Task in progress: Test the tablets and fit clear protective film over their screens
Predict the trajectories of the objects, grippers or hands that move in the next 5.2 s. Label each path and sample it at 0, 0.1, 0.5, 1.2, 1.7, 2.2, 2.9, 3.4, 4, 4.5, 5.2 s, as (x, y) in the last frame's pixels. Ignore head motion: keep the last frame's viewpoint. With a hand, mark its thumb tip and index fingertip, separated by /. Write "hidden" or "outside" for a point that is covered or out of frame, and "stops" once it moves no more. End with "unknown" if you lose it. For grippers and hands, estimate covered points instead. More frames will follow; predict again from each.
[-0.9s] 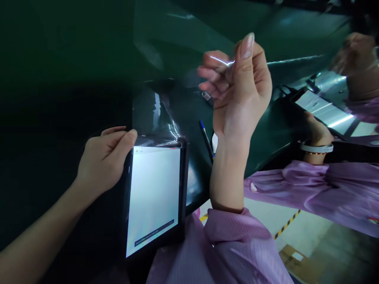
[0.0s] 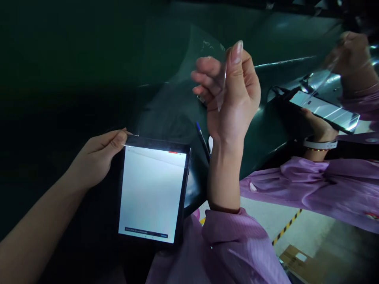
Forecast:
black tablet: (152, 195) (151, 196) (151, 199) (146, 198) (144, 200) (143, 200) (143, 216) (140, 214) (143, 204) (141, 207) (139, 211)
clear protective film: (181, 87) (180, 88) (179, 88) (149, 199) hidden hidden hidden hidden hidden hidden hidden
short black USB cable: hidden hidden hidden hidden hidden hidden (114, 96) (187, 125) (187, 134) stops
left hand: (126, 135)/(128, 152) (125, 136)/(127, 152) (126, 132)/(131, 147) (131, 135)/(129, 152) (130, 137)/(124, 156) (131, 136)/(124, 156) (123, 149)/(129, 162) (107, 151)/(125, 161) (113, 145)/(124, 154) (115, 146)/(124, 157) (85, 147)/(111, 155)
right hand: (238, 49)/(220, 60) (239, 47)/(220, 59) (236, 50)/(219, 58) (208, 210)/(203, 214) outside/(157, 278) (178, 234)/(174, 233) (117, 77)/(130, 104) (210, 169)/(205, 160) (160, 233)/(154, 228) (153, 282)/(147, 272) (182, 183)/(176, 166)

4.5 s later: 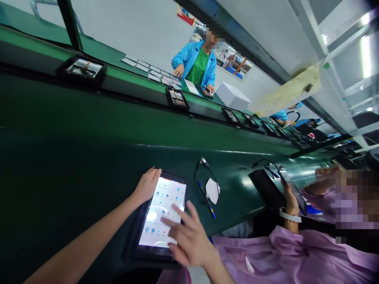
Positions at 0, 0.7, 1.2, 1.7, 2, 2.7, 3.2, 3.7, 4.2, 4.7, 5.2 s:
black tablet: (163, 215) (165, 215) (163, 213) (164, 214) (165, 209) (165, 203) (166, 198) stops
left hand: (164, 170)/(162, 178) (158, 165)/(157, 175) (156, 165)/(154, 172) (153, 164)/(156, 171) stops
right hand: (177, 241)/(174, 237) (194, 200)/(189, 192) (191, 194)/(186, 186) (177, 201)/(187, 182) (168, 221)/(186, 195) (177, 209)/(194, 192) (160, 236)/(188, 204) (162, 236)/(188, 205) (168, 233)/(186, 205) stops

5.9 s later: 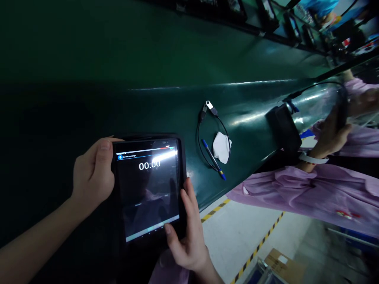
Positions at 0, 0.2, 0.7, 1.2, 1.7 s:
black tablet: (149, 195) (149, 195) (149, 196) (138, 174) (72, 6)
left hand: (104, 142)/(124, 145) (105, 142)/(124, 145) (104, 142)/(124, 146) (64, 147)/(28, 105) (16, 114)/(13, 91)
right hand: (170, 225)/(183, 192) (172, 223)/(175, 196) (170, 228)/(172, 204) (158, 214)/(178, 174) (123, 72)/(148, 54)

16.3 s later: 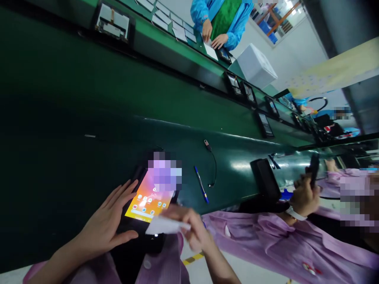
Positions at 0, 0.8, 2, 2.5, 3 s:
white wiping cloth: (166, 226) (140, 194) (192, 169) stops
black tablet: (152, 196) (152, 196) (159, 193) (156, 189) (159, 190)
left hand: (136, 227)/(138, 195) (131, 240)/(128, 207) (144, 226)/(139, 190) (163, 143)/(159, 148) (163, 142)/(162, 153)
right hand: (180, 228)/(182, 227) (145, 216)/(132, 199) (195, 194)/(198, 184) (167, 201)/(162, 189) (175, 201)/(168, 191)

